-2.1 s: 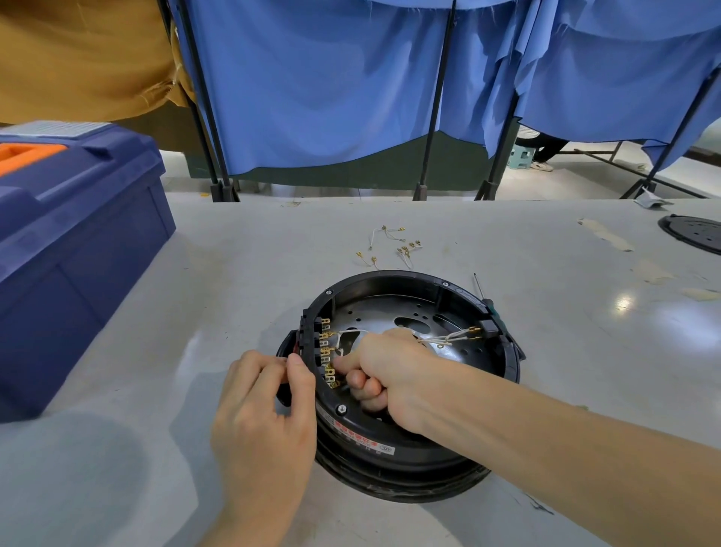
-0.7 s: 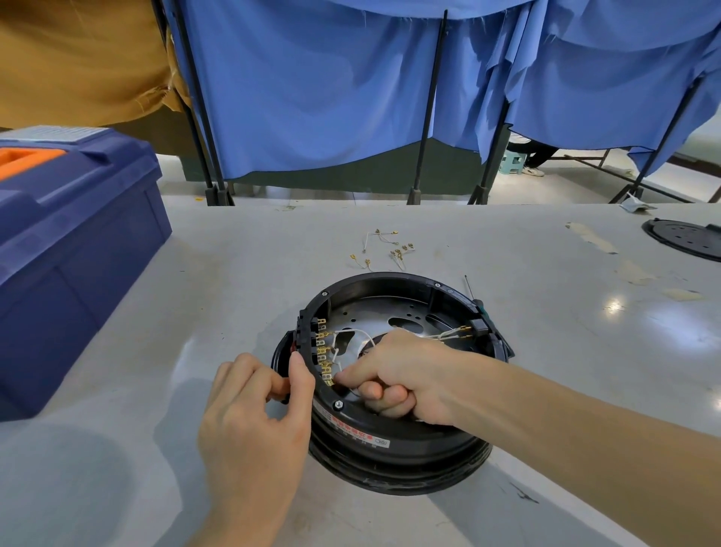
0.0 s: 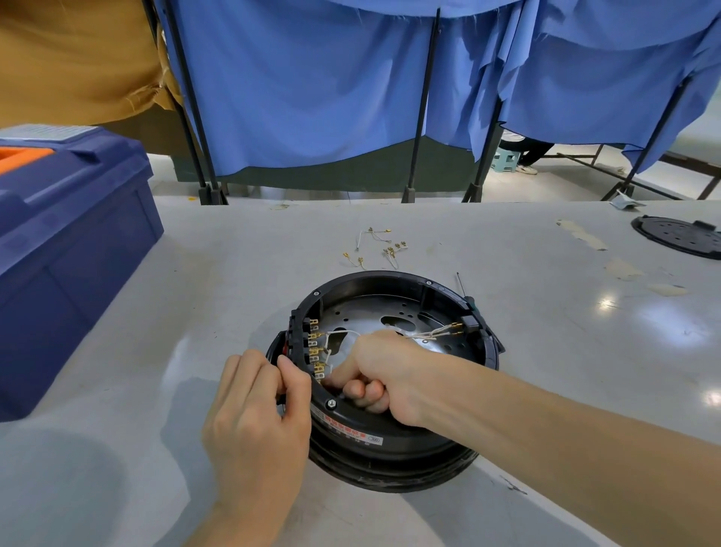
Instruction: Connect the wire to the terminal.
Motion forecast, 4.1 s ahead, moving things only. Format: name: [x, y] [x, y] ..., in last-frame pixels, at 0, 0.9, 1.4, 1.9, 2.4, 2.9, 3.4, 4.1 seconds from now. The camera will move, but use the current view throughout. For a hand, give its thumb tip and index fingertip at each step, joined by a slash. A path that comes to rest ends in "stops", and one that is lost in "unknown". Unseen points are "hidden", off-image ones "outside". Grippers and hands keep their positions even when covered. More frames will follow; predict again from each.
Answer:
white wire with several brass connectors: [393, 253] [393, 253] [393, 253] [393, 250] [423, 227] [327, 296] [352, 271] [375, 320]
left hand: [273, 356]/[281, 404] [313, 299]/[318, 293] [311, 302]/[312, 290] [309, 302]/[310, 290] [310, 293]/[310, 285] [321, 255]/[327, 263] [355, 276]/[330, 262] [290, 266]/[282, 276]
right hand: [335, 385]/[333, 385] [415, 284]/[389, 272] [422, 275]/[397, 277] [396, 274]/[389, 268] [424, 239]/[415, 231] [362, 299]/[339, 316] [358, 253]/[348, 266] [354, 290]/[354, 303]

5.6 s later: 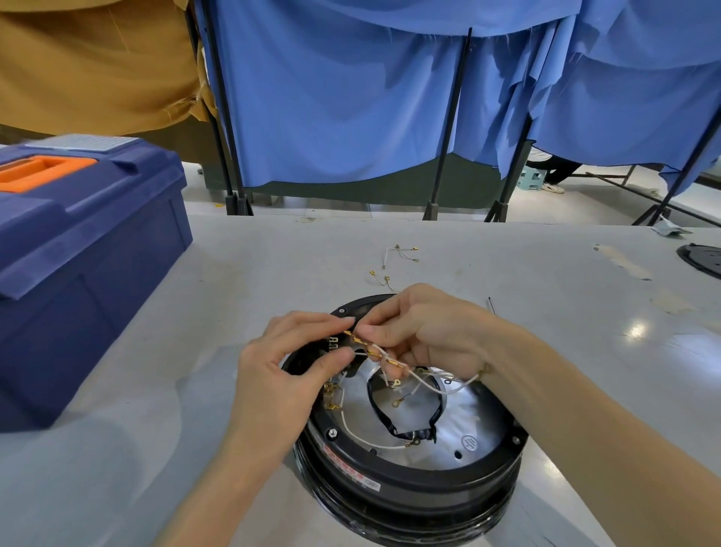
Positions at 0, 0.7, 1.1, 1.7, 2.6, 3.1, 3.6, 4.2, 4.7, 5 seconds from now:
white wire with several brass connectors: [389, 361] [358, 336] [352, 326] [376, 345] [351, 355] [350, 357] [347, 362] [345, 364] [343, 363] [349, 351]
left hand: [351, 352]/[354, 324] [351, 342]/[349, 355] [342, 333]/[341, 350] [304, 309]/[312, 325] [300, 328]/[315, 347] [298, 330]/[315, 347] [298, 331]/[315, 353] stops
right hand: [357, 341]/[355, 344] [358, 304]/[361, 313] [359, 303]/[355, 313] [359, 333]/[363, 335] [350, 354]/[353, 354] [350, 354]/[349, 354] [351, 363]/[348, 361] [359, 358]/[353, 359] [354, 357]/[347, 359] [361, 349]/[365, 355]

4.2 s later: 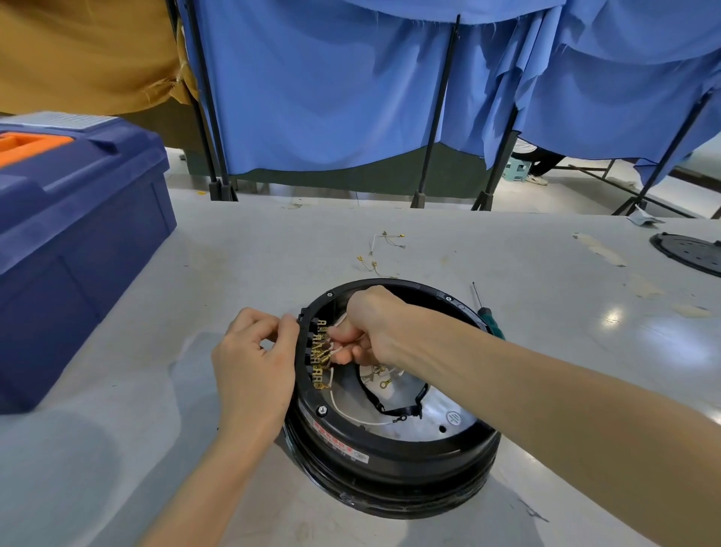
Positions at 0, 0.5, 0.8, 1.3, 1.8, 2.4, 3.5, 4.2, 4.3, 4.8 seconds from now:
white wire with several brass connectors: [332, 344] [330, 344] [336, 332] [331, 353] [331, 357] stops
left hand: [288, 312]/[302, 344] [285, 314]/[300, 341] [285, 313]/[301, 339] [286, 314]/[301, 341] [285, 316]/[301, 342] [314, 318]/[312, 338] [307, 317]/[299, 349] [309, 315]/[294, 356] [307, 316]/[292, 358] [307, 319]/[288, 362]
right hand: [346, 339]/[340, 339] [341, 338]/[334, 339] [348, 329]/[351, 335] [329, 343]/[328, 343] [325, 348]/[329, 347] [333, 351]/[334, 345] [336, 342]/[344, 343] [334, 344]/[346, 346] [333, 345]/[343, 348] [332, 351]/[338, 351]

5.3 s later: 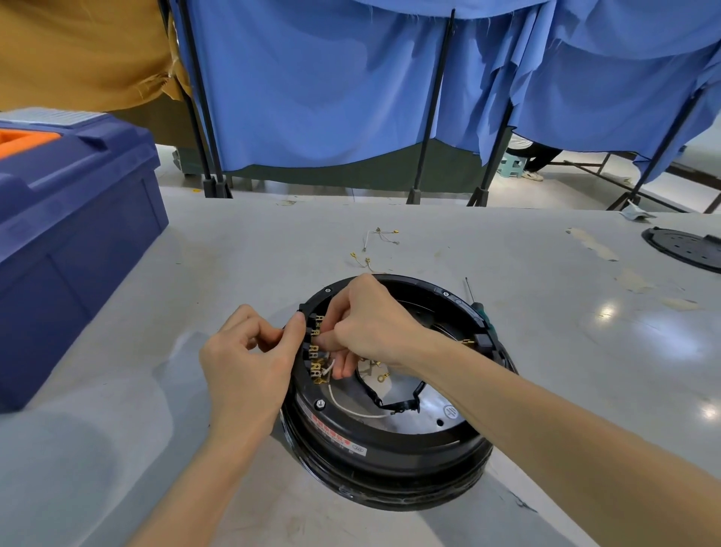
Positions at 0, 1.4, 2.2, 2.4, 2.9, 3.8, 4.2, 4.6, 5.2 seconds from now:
white wire with several brass connectors: [327, 353] [327, 352] [327, 349] [326, 348] [326, 349] [328, 350] [333, 323] stops
left hand: [298, 314]/[278, 356] [307, 313]/[285, 361] [307, 312]/[284, 362] [306, 314]/[283, 362] [305, 313]/[283, 362] [299, 322]/[279, 367] [304, 317]/[281, 368] [314, 325]/[283, 372] [312, 325]/[281, 371]
right hand: [326, 343]/[329, 347] [334, 346]/[332, 350] [341, 335]/[330, 348] [341, 336]/[333, 347] [339, 346]/[329, 345] [333, 346]/[328, 347] [318, 374]/[319, 365] [351, 362]/[331, 371] [320, 373]/[329, 369]

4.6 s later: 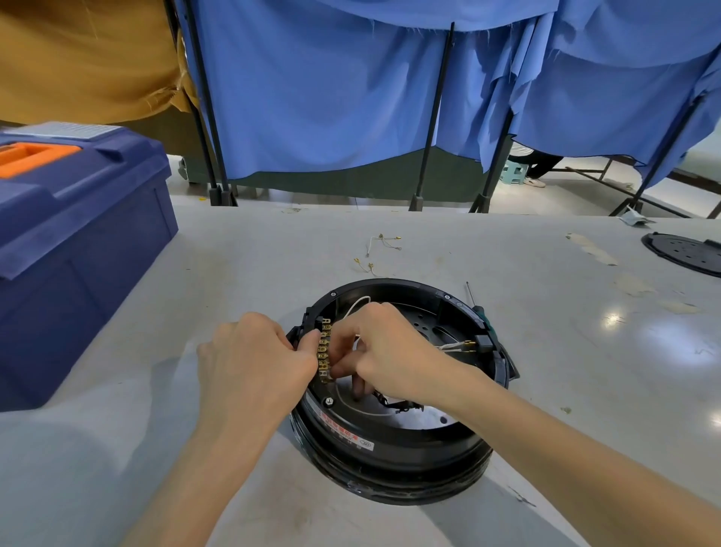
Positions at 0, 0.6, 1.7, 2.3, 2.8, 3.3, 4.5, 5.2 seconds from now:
left hand: [320, 326]/[291, 371] [318, 326]/[289, 370] [314, 329]/[285, 371] [317, 326]/[281, 366] [315, 325]/[279, 362] [316, 323]/[278, 361] [315, 324]/[284, 362] [315, 324]/[284, 365]
right hand: [355, 363]/[336, 370] [325, 372]/[334, 369] [361, 365]/[349, 373] [344, 365]/[348, 371] [343, 365]/[348, 370] [348, 362]/[343, 373] [326, 373]/[335, 374] [343, 363]/[344, 374]

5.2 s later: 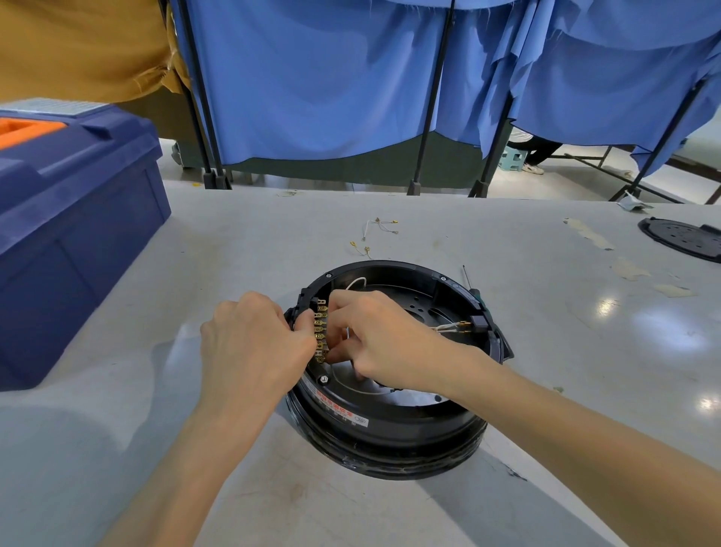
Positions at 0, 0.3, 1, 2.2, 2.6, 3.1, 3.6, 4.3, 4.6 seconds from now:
round black appliance base: [392, 369] [392, 369] [392, 368] [390, 369] [391, 369] [390, 369] [390, 369] [370, 351] [371, 344]
white wire with several brass connectors: [330, 315] [328, 312] [333, 318] [332, 320] [333, 315] [332, 312] [322, 302] stops
left hand: [310, 305]/[279, 344] [309, 305]/[278, 341] [310, 300]/[273, 339] [306, 303]/[270, 346] [309, 298]/[285, 334] [306, 301]/[283, 338] [310, 278]/[300, 297] [315, 268]/[321, 262] [314, 267]/[321, 262]
right hand: [338, 343]/[340, 354] [341, 342]/[341, 348] [337, 345]/[349, 362] [341, 350]/[332, 356] [334, 339]/[333, 345] [344, 334]/[333, 338] [399, 269]/[388, 281] [409, 249]/[399, 246] [379, 261]/[384, 256]

